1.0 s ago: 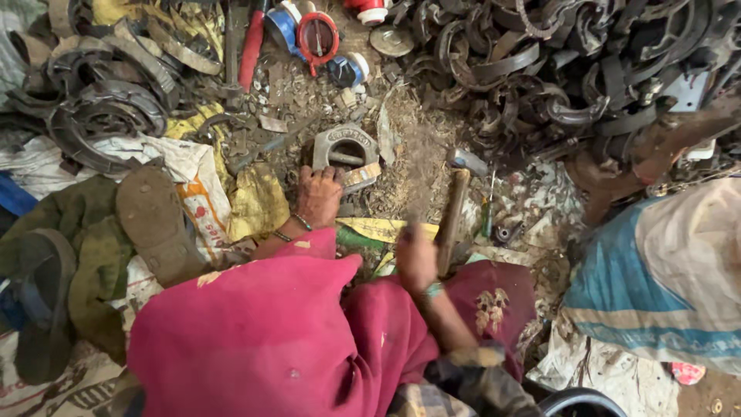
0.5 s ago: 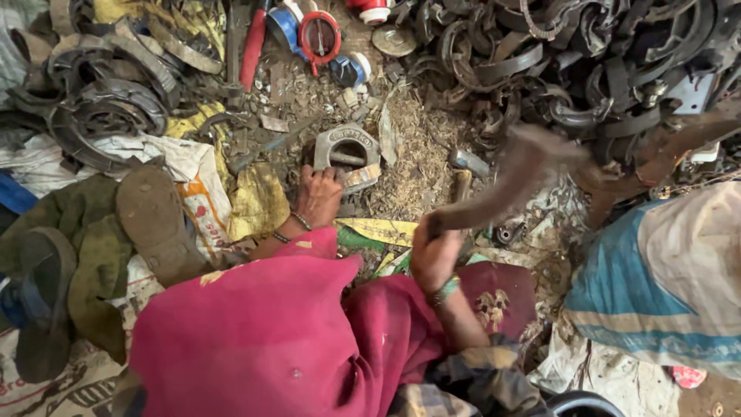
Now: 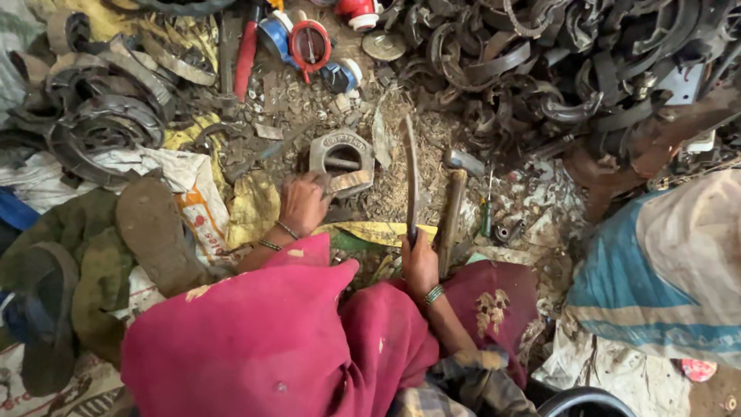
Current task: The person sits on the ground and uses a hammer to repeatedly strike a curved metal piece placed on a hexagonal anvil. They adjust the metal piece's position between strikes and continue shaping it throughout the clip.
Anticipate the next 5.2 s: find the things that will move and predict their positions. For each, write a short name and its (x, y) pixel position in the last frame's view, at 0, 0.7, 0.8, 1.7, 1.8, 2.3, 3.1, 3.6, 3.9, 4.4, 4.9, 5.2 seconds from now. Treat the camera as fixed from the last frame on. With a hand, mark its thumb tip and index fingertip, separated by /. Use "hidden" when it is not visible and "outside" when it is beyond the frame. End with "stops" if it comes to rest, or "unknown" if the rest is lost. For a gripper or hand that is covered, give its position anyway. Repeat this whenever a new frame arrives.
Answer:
long curved metal blade tool: (412, 183) (382, 193) (381, 187) (372, 178) (401, 163) (401, 171) (443, 181) (427, 200) (476, 157) (452, 165) (413, 156) (363, 188)
left hand: (330, 196)/(328, 179) (340, 172)/(336, 177) (345, 176)/(336, 184) (352, 183)/(341, 187) (351, 182)/(340, 185) (351, 189)/(340, 194) (354, 185)/(343, 194) (349, 181)/(337, 191) (345, 176)/(334, 185) (344, 189)/(330, 203) (342, 191)/(335, 189) (345, 196)/(339, 199)
right hand: (403, 239)/(413, 237) (387, 248)/(397, 238) (386, 247)/(397, 237) (384, 232)/(394, 229) (394, 229)/(405, 225) (396, 235)/(408, 229) (405, 236)/(412, 232) (404, 242)/(408, 243) (423, 238)/(432, 238) (414, 249)/(425, 243) (394, 242)/(405, 233) (379, 239)/(388, 240)

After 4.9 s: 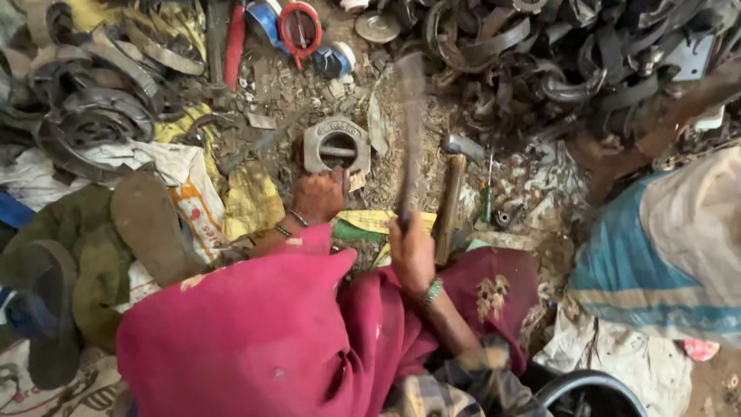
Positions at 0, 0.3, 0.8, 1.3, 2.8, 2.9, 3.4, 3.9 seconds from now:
long curved metal blade tool: (411, 153) (362, 186) (363, 179) (370, 180) (404, 186) (400, 191) (394, 213) (394, 213)
curved metal brake shoe: (347, 181) (349, 194) (351, 190) (351, 187) (287, 155) (228, 123) hidden hidden
left hand: (342, 189)/(334, 187) (344, 194)/(338, 197) (351, 188)/(341, 191) (353, 184)/(340, 192) (270, 146)/(274, 169) (204, 123)/(216, 141) (54, 148)/(9, 115) (342, 275)/(350, 259)
right hand: (394, 239)/(404, 230) (379, 237)/(388, 238) (378, 229)/(387, 229) (382, 229)/(392, 226) (398, 234)/(405, 228) (399, 233)/(404, 226) (400, 228)/(409, 214) (471, 172)/(505, 148)

